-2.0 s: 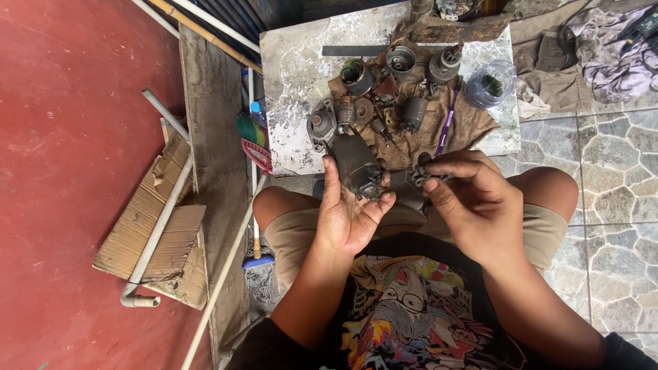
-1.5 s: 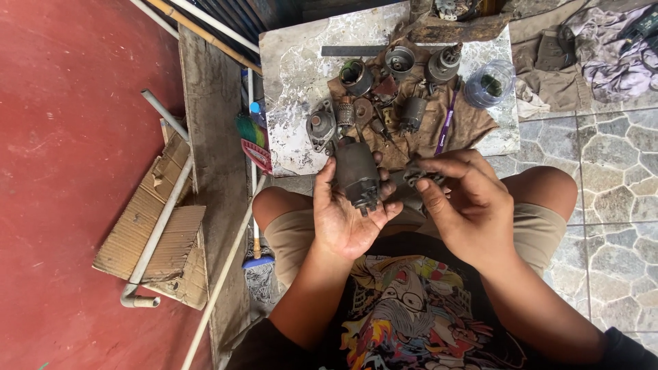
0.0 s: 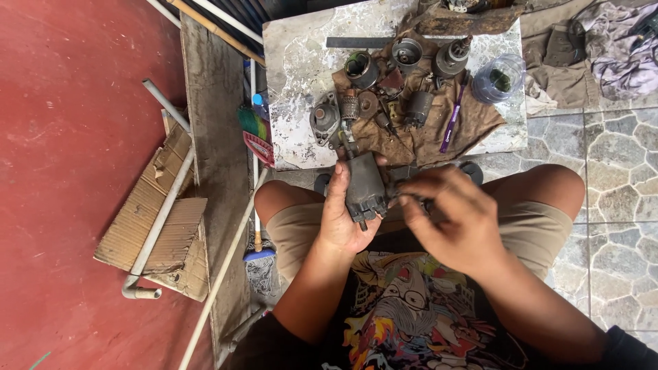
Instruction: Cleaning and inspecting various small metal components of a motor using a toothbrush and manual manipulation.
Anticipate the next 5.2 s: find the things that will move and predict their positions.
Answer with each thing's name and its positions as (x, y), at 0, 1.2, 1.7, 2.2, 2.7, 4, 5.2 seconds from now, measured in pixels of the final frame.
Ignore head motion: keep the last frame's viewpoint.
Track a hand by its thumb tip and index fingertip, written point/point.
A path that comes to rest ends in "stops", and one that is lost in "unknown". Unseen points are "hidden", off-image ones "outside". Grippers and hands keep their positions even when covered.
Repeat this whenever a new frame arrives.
dark starter solenoid with plunger: (364, 187) (367, 190) (367, 191) (366, 191) (358, 188) (359, 177) (358, 174)
small dark scrap of sandpaper: (403, 195) (412, 194) (407, 198) (408, 200) hidden (436, 185) (408, 183)
left hand: (341, 164)/(377, 150) (357, 182)/(376, 157) (356, 175)/(367, 155) (365, 181)/(365, 159) (379, 185)/(361, 165) (328, 159)/(363, 149) (331, 167)/(355, 144)
right hand: (406, 201)/(400, 191) (416, 205)/(414, 193) (410, 206)/(402, 196) (400, 203)/(398, 196) (403, 216)/(393, 215) (429, 194)/(434, 179) (419, 180)/(424, 166)

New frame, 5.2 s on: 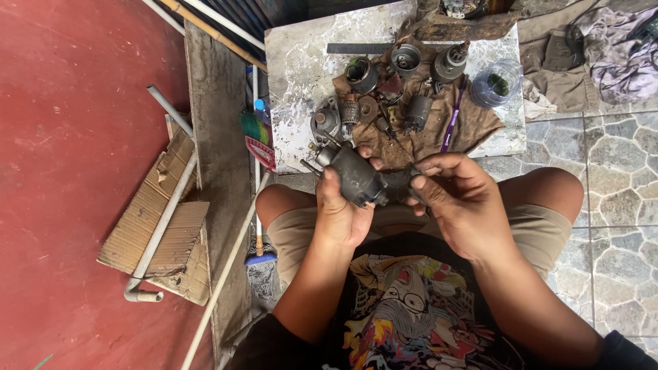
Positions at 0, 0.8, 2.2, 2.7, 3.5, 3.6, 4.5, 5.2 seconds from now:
dark starter solenoid with plunger: (356, 176) (365, 180) (368, 185) (360, 183) (356, 176) (361, 177) (396, 145) (371, 139)
small dark scrap of sandpaper: (404, 185) (406, 187) (418, 186) (412, 197) (428, 172) (431, 178) hidden hidden
left hand: (329, 170)/(353, 147) (369, 179)/(368, 156) (346, 176)/(377, 143) (341, 168)/(363, 152) (333, 152)/(368, 159) (338, 150)/(366, 160) (373, 178)/(368, 174) (368, 137)/(359, 140)
right hand: (416, 182)/(420, 168) (401, 190)/(397, 181) (425, 194)/(421, 186) (423, 207)/(412, 198) (432, 186)/(433, 170) (437, 185)/(440, 174) (389, 136)/(397, 142) (367, 146)/(387, 139)

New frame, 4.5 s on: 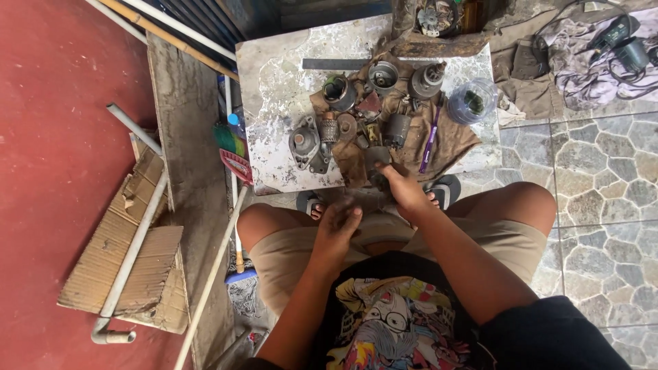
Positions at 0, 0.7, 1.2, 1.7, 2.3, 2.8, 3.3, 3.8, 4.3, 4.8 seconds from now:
dark starter solenoid with plunger: (378, 164) (352, 157) stops
gray cylindrical solenoid with studs: (396, 129) (396, 129) (396, 129) (399, 125) (403, 145) (343, 205) (399, 134) stops
left hand: (359, 207)/(352, 198) (351, 160)/(340, 160) (351, 166)/(336, 165) (347, 201)/(337, 193) (360, 206)/(349, 189) (342, 216)/(335, 197) (351, 247)/(346, 218) (348, 166)/(337, 154) (353, 104)/(322, 85) (348, 124)/(329, 89)
right hand: (372, 160)/(380, 162) (349, 167)/(369, 157) (384, 165)/(389, 161) (383, 135)/(409, 129) (386, 161)/(412, 125) (352, 230)/(355, 195) (398, 140)/(400, 139) (394, 146)/(416, 135) (406, 189)/(398, 178) (405, 191)/(409, 181)

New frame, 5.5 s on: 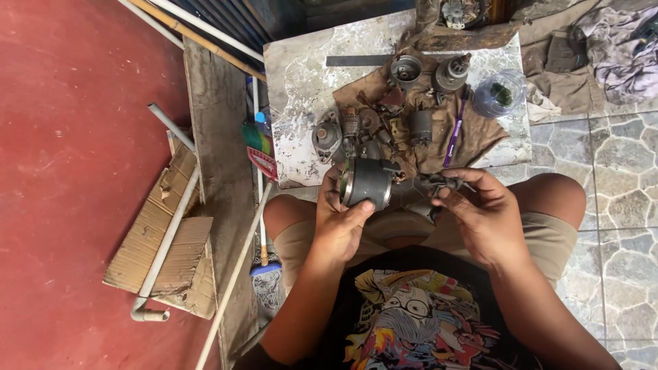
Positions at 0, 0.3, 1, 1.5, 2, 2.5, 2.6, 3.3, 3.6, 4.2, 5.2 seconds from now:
hollow black motor housing: (367, 184) (365, 194) (373, 211) (381, 214) (374, 210) (364, 206) (365, 206) (366, 201) stops
small dark scrap of sandpaper: (435, 186) (444, 187) (421, 231) (423, 227) (425, 223) (427, 220) (427, 226) (406, 220) (408, 219) (413, 219) (409, 235)
left hand: (374, 204)/(350, 167) (333, 196)/(374, 188) (357, 222)/(358, 188) (379, 204)/(380, 195) (359, 204)/(364, 205) (350, 210)/(370, 190) (350, 210)/(367, 193) (336, 191)/(372, 190) (345, 187)/(373, 183) (346, 209)/(359, 191) (348, 207)/(344, 178)
right hand: (441, 190)/(446, 172) (467, 207)/(460, 178) (432, 252)/(429, 236) (409, 237)/(401, 242) (409, 242)/(402, 243) (443, 235)/(444, 221) (436, 238)/(435, 224) (416, 229)/(413, 220) (405, 231)/(393, 228) (427, 229)/(421, 217) (422, 240)/(419, 227)

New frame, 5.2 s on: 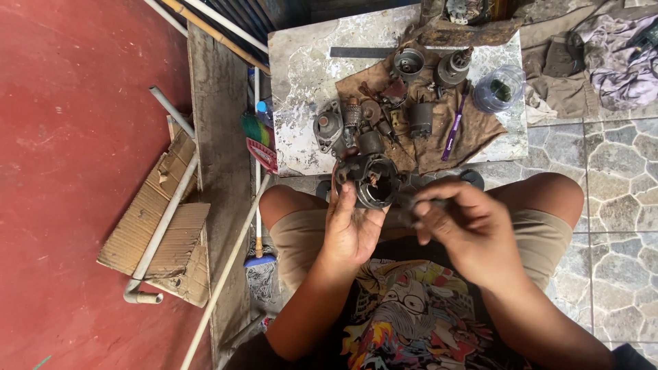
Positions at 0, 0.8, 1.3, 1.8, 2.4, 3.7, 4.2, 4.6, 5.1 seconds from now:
hollow black motor housing: (370, 180) (371, 187) (374, 186) (374, 186) (371, 180) (372, 219) (372, 221) (375, 222) (372, 216)
small dark scrap of sandpaper: (410, 208) (408, 200) (406, 196) (405, 191) (409, 192) (414, 214) (414, 219) (413, 222) (406, 222)
left hand: (350, 184)/(347, 156) (351, 187)/(349, 162) (370, 189)/(354, 162) (381, 199)/(354, 168) (341, 176)/(347, 159) (365, 213)/(384, 188) (377, 226)/(379, 195) (367, 231)/(376, 195) (363, 238)/(373, 179)
right hand: (423, 213)/(420, 200) (399, 211)/(386, 202) (416, 210)/(406, 204) (413, 203)/(400, 200) (419, 204)/(415, 196) (401, 215)/(394, 212) (401, 236)/(392, 225) (416, 230)/(408, 220) (411, 232)/(402, 221)

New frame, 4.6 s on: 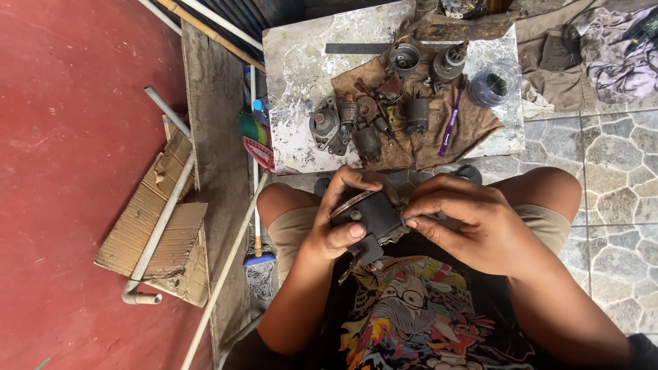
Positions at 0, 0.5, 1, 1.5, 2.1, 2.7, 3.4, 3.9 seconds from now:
hollow black motor housing: (370, 219) (367, 214) (367, 196) (384, 199) (392, 193) (389, 195) (390, 215) (406, 201)
small dark scrap of sandpaper: (408, 219) (401, 218) (428, 185) (424, 188) (439, 185) (428, 193) (419, 203) hidden
left hand: (362, 229)/(371, 192) (358, 235)/(368, 176) (390, 232)/(354, 155) (397, 220)/(386, 155) (407, 222)/(387, 163) (400, 215)/(383, 171) (404, 236)/(384, 189) (411, 220)/(401, 176)
right hand: (411, 227)/(403, 217) (406, 228)/(397, 218) (433, 187)/(424, 174) (403, 189)/(404, 170) (418, 184)/(422, 170) (402, 205)/(405, 166) (404, 193)/(393, 187) (402, 220)/(415, 166)

